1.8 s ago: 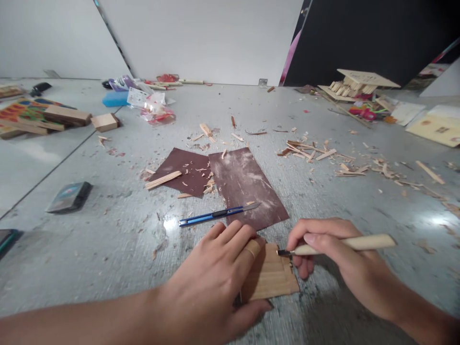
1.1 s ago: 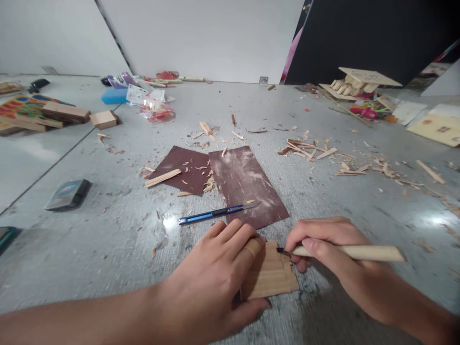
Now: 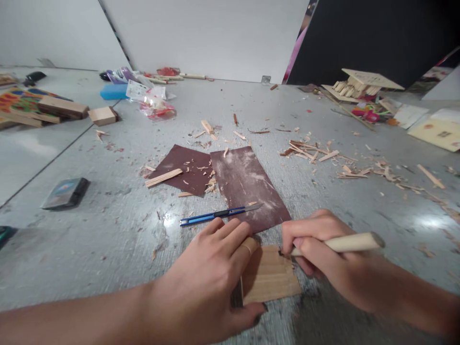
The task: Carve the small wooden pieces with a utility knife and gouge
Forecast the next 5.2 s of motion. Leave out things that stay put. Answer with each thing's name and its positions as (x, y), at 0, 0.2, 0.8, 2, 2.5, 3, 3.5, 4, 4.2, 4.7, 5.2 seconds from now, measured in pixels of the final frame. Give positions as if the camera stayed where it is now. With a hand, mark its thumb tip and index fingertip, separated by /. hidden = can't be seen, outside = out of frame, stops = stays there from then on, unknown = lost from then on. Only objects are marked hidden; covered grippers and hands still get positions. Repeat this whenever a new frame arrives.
small flat wooden board: (269, 274) (270, 274) (269, 275) (267, 272) (268, 271) (268, 272) (265, 268) stops
wooden-handled carving gouge: (333, 245) (340, 249) (338, 247) (341, 248) (345, 256) (348, 265) (345, 266) (336, 248) (345, 271) stops
left hand: (261, 305)/(256, 266) (261, 303)/(255, 266) (261, 304)/(255, 267) (262, 306)/(258, 264) (263, 308)/(259, 264) (267, 313)/(262, 261) (261, 306)/(255, 258) (250, 299)/(260, 249) (253, 298)/(258, 255) (253, 299)/(255, 255) (256, 301)/(253, 261)
right hand: (290, 235)/(295, 265) (297, 235)/(298, 263) (296, 237)/(297, 264) (308, 240)/(294, 259) unknown

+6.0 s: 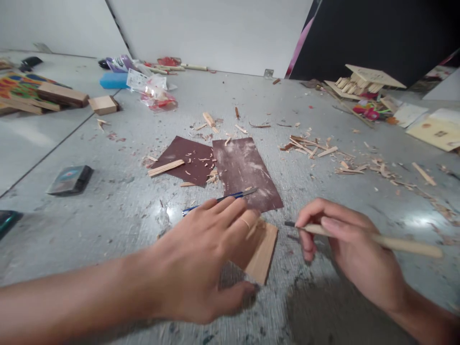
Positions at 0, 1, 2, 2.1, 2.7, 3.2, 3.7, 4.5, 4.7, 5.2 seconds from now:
small flat wooden board: (256, 251) (269, 254) (270, 253) (270, 254) (270, 269) (269, 266) (269, 266) (269, 266) (268, 268) (267, 270)
wooden-handled carving gouge: (363, 238) (328, 255) (337, 262) (346, 267) (359, 262) (349, 244) (344, 246) (357, 253) (336, 233) (307, 230)
left hand: (251, 286)/(261, 229) (250, 237)/(253, 240) (274, 282)/(251, 234) (278, 298)/(257, 243) (261, 299)/(277, 236) (271, 305)/(262, 250) (254, 289)/(259, 256) (260, 303)/(258, 250) (255, 299)/(261, 247) (254, 288)/(265, 248)
right hand: (316, 219)/(298, 229) (287, 232)/(275, 246) (292, 241)/(282, 247) (298, 242)/(288, 262) (301, 241)/(300, 268) (295, 216)/(290, 222) (295, 221)/(285, 227) (304, 239)/(296, 267) (289, 236)/(291, 265) (273, 237)/(278, 258)

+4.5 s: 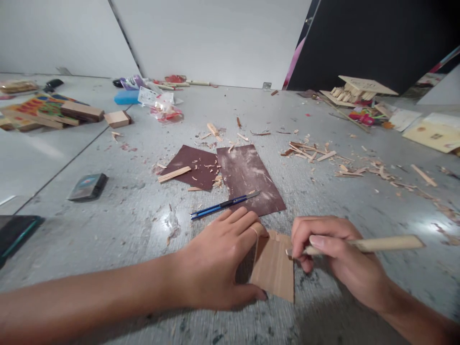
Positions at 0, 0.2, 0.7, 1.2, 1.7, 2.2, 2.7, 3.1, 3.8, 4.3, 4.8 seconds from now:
small flat wooden board: (274, 265) (273, 268) (272, 269) (273, 269) (270, 249) (268, 249) (272, 254) (272, 253) (272, 254) (272, 253) (274, 250)
wooden-handled carving gouge: (355, 246) (335, 228) (309, 228) (309, 226) (339, 214) (330, 230) (317, 232) (312, 229) (309, 227) (347, 195) (308, 190)
left hand: (267, 301)/(263, 249) (262, 297)/(266, 247) (260, 286)/(270, 247) (260, 287)/(267, 248) (278, 307)/(265, 229) (270, 293)/(269, 225) (252, 284)/(281, 239) (260, 286)/(271, 238) (261, 285)/(271, 239) (266, 296)/(266, 238) (268, 293)/(265, 239)
right hand: (306, 236)/(300, 263) (291, 233)/(294, 261) (277, 236)/(282, 256) (280, 236)/(280, 250) (321, 198)/(293, 236) (302, 214)/(281, 236) (282, 229)/(276, 246) (282, 231)/(279, 249) (280, 229)/(277, 246) (312, 174)/(295, 199) (316, 184)/(301, 176)

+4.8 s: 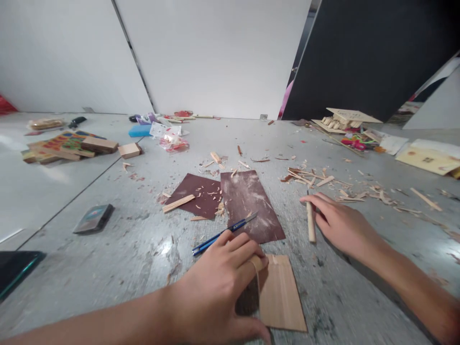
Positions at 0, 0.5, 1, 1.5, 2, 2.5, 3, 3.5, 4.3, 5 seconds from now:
small flat wooden board: (280, 291) (280, 293) (280, 293) (280, 293) (280, 293) (280, 293) (280, 293) (280, 293) (273, 311) (273, 301)
blue utility knife: (223, 236) (233, 236) (237, 219) (234, 219) (237, 222) (236, 226) (237, 224) (266, 291) (320, 269) (313, 267)
left hand: outside/(271, 276) (232, 233)/(230, 237) (239, 223)/(234, 232) (236, 218)/(235, 237) (238, 227)/(242, 238) (233, 226)/(243, 237) (238, 227)/(245, 231) outside/(286, 263) (250, 324)/(274, 285) (256, 341)/(272, 288)
right hand: (318, 211)/(302, 202) (313, 212)/(297, 199) (313, 211)/(297, 199) (312, 210)/(297, 199) (311, 209)/(296, 198) (310, 209)/(297, 200) (311, 208)/(297, 199) (275, 269)/(264, 262) (275, 270)/(281, 296) (279, 251)/(281, 310)

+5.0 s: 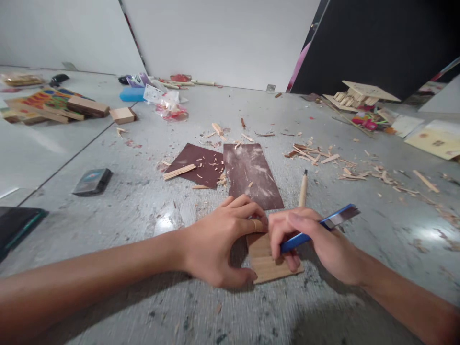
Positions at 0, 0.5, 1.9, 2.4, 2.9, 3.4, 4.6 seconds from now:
blue utility knife: (318, 228) (315, 227) (314, 221) (312, 225) (312, 224) (306, 221) (303, 217)
left hand: (254, 288)/(271, 248) (256, 283)/(266, 248) (282, 308)/(265, 246) (255, 273)/(280, 229) (273, 277)/(258, 244) (271, 282)/(261, 244) (275, 278)/(257, 249)
right hand: (284, 214)/(279, 264) (282, 224)/(282, 250) (278, 233)/(285, 257) (281, 240)/(290, 260) (280, 235)/(284, 254) (279, 236)/(285, 258) (273, 227)/(276, 247)

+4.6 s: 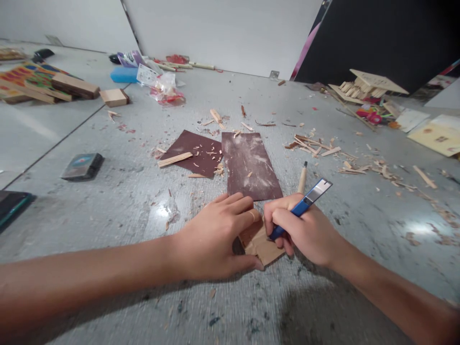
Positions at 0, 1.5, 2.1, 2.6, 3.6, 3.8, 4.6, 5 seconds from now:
small flat wooden board: (262, 241) (266, 241) (267, 241) (267, 241) (255, 240) (254, 247) (252, 230) (256, 231)
blue utility knife: (301, 208) (303, 208) (304, 208) (305, 207) (344, 211) (336, 222) (318, 233) (304, 232)
left hand: (270, 266)/(253, 238) (247, 245)/(259, 225) (259, 258)/(264, 225) (262, 263)/(267, 224) (255, 275)/(250, 224) (232, 252)/(270, 227) (248, 266)/(261, 210) (255, 269)/(268, 208)
right hand: (269, 217)/(272, 237) (271, 216)/(275, 236) (273, 214)/(274, 234) (275, 212)/(274, 229) (312, 188)/(286, 201) (291, 211)/(280, 217) (285, 210)/(275, 201) (269, 212)/(268, 203)

